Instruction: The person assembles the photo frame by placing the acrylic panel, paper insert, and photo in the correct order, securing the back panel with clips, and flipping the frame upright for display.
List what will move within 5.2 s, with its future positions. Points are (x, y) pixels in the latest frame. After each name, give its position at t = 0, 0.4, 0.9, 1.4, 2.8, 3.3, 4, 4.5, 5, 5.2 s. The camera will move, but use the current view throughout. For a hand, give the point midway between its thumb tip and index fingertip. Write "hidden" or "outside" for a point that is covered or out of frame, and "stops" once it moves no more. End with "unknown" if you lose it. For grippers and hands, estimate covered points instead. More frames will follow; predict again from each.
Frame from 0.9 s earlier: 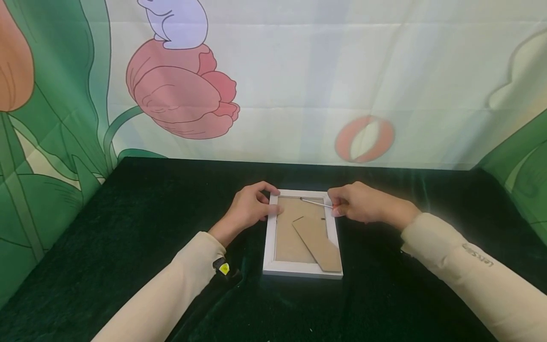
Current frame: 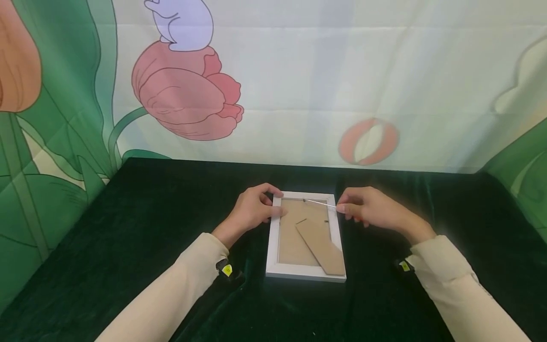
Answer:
orange-handled screwdriver: (338, 207) (328, 215) (319, 220) stops
right hand: (332, 209) (323, 213) (315, 218) (314, 219) (314, 224) stops

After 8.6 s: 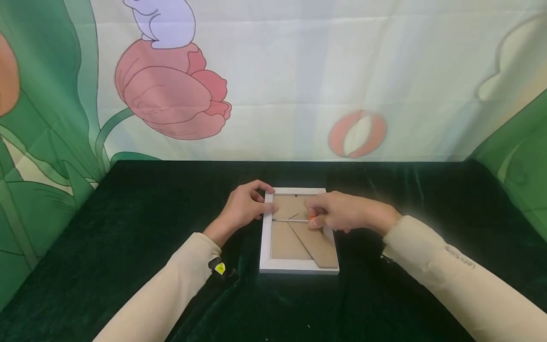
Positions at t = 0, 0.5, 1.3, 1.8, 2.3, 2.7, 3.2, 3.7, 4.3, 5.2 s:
orange-handled screwdriver: (310, 220) (312, 221) (317, 224) (325, 234) (329, 243) (330, 245) (332, 246) (332, 250) stops
right hand: (309, 221) (311, 220) (314, 223) (323, 231) (326, 239) (327, 241) (328, 242) (330, 248) (329, 251) (327, 255)

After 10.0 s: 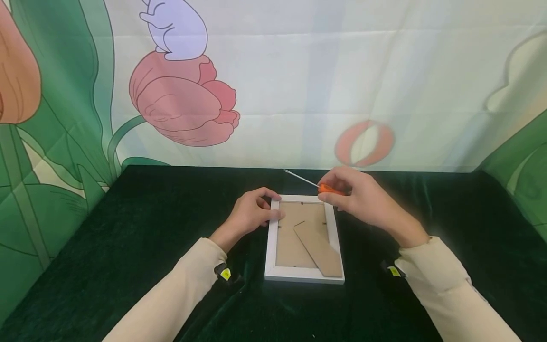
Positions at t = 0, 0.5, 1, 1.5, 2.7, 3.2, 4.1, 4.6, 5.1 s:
orange-handled screwdriver: (320, 187) (319, 172) (318, 159) (322, 161) (332, 180) (330, 185) stops
right hand: (316, 192) (315, 177) (314, 165) (319, 166) (331, 182) (331, 185) (325, 180) (325, 199) (326, 207)

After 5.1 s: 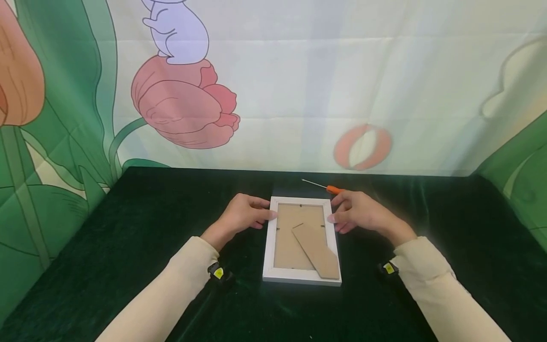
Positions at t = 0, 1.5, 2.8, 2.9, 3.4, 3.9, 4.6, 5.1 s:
white photo frame: (302, 238) (300, 227) (299, 224) (299, 224) (303, 224) (310, 224) (320, 224) (327, 226)
left hand: (274, 207) (277, 188) (279, 180) (279, 180) (284, 180) (291, 182) (298, 191) (306, 213)
right hand: (324, 209) (326, 202) (301, 199) (299, 200) (296, 198) (302, 189) (312, 180) (316, 182)

